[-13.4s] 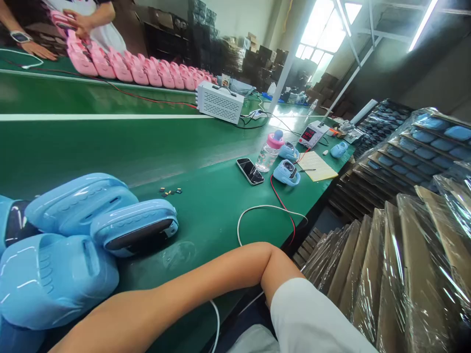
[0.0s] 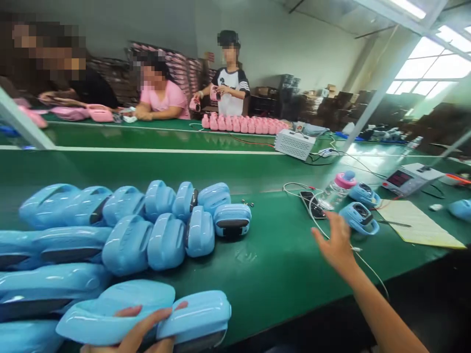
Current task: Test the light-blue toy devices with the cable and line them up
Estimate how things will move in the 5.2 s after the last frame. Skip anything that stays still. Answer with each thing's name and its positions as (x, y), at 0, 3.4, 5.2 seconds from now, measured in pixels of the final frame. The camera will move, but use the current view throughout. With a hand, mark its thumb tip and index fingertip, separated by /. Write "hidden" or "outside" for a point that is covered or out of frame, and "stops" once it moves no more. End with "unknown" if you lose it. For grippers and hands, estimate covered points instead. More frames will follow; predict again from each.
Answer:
right hand: (315, 229)/(320, 213) (214, 304)/(198, 245) unknown

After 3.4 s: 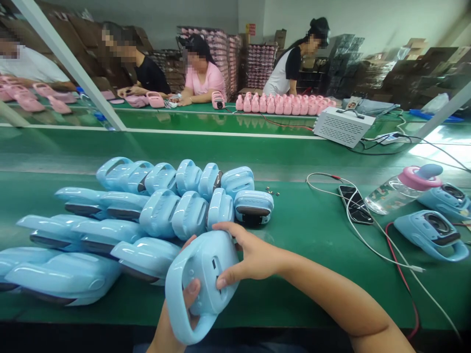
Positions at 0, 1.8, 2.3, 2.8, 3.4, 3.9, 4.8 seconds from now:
light-blue toy device with handle: (205, 279) hidden (297, 263) (292, 260) stops
light-blue toy device with handle: (253, 208) (253, 208) (253, 208) (253, 208) (253, 208) (251, 205) (277, 184)
small USB test plug: (277, 193) (277, 193) (277, 193) (277, 193) hidden hidden (322, 174)

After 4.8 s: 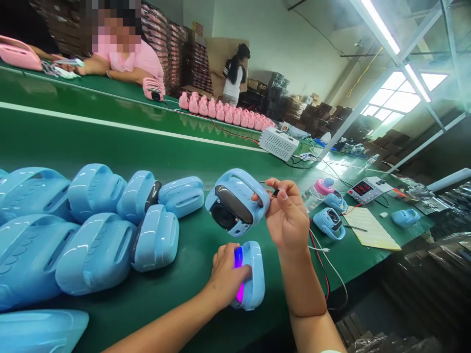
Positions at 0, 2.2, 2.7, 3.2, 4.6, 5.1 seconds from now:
light-blue toy device with handle: (249, 275) (260, 277) (260, 277) (260, 277) (269, 276) (285, 266)
light-blue toy device with handle: (235, 202) (224, 233) (230, 235) (230, 249) (239, 257) (255, 270)
small USB test plug: (274, 192) (233, 233) hidden hidden hidden hidden
left hand: (246, 268)/(240, 248) (220, 235)/(209, 208) (224, 238)/(218, 211) (225, 248)/(198, 213) (224, 248)/(216, 239) (244, 256)/(233, 247)
right hand: (282, 187)/(281, 192) (242, 251)/(244, 209) (239, 251)/(245, 214) (242, 199)/(244, 201) (283, 283)/(277, 270) (298, 236)/(294, 232)

